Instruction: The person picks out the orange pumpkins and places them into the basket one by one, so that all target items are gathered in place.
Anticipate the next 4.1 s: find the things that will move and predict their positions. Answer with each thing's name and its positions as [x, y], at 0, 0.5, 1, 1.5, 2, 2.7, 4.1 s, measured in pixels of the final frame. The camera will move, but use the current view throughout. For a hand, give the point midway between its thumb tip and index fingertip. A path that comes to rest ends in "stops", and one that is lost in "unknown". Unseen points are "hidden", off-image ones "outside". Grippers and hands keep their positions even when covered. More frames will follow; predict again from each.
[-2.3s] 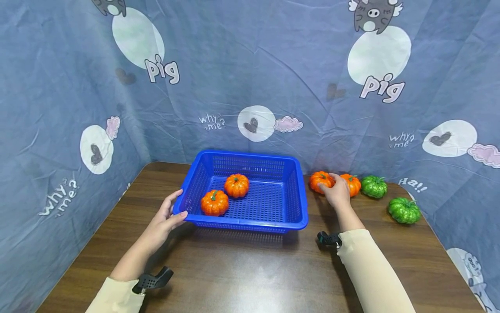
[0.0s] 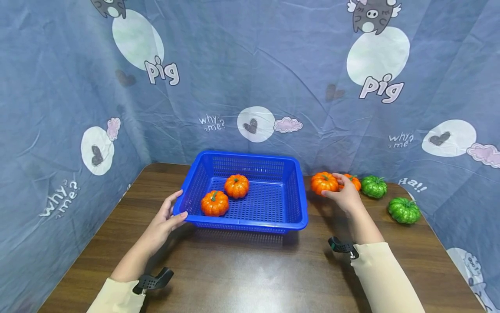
orange pumpkin: [324, 183] [328, 184] [328, 182] [321, 184] [308, 185] [283, 188] [260, 199]
right hand: [320, 182] [323, 183] [324, 181] [317, 183] [304, 184] [280, 187] [255, 196]

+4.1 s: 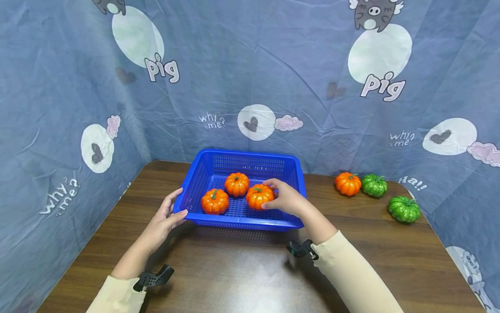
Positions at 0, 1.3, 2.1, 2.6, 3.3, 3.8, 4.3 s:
right hand: [255, 195] [252, 199] [255, 202] [256, 200] [261, 192] [274, 188] [292, 182]

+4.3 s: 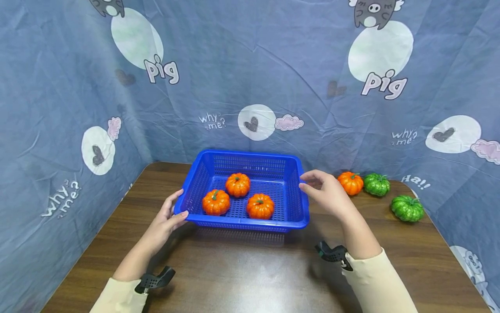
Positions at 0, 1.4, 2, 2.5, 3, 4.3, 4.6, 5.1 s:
right hand: [293, 182] [339, 183] [346, 182] [348, 181] [348, 180] [341, 180] stops

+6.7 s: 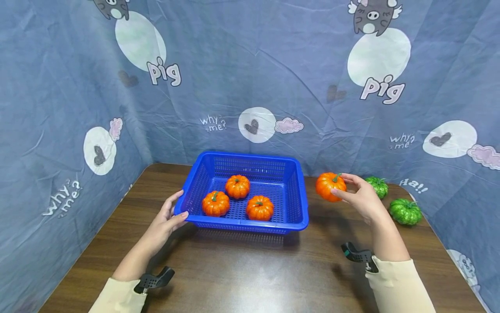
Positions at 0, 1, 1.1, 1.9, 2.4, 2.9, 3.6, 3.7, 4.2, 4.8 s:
orange pumpkin: [331, 187] [308, 177] [304, 176] [284, 175] [275, 175] [272, 178] [268, 183] stops
right hand: [328, 182] [304, 171] [301, 171] [279, 169] [269, 169] [264, 173] [260, 178] [259, 178] [259, 181] [261, 182]

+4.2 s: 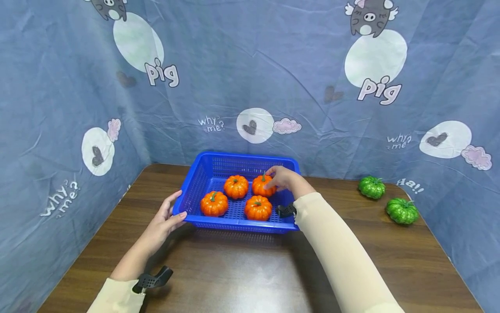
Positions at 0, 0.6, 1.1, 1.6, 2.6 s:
right hand: [257, 182] [259, 182] [260, 176] [268, 176] [280, 184]

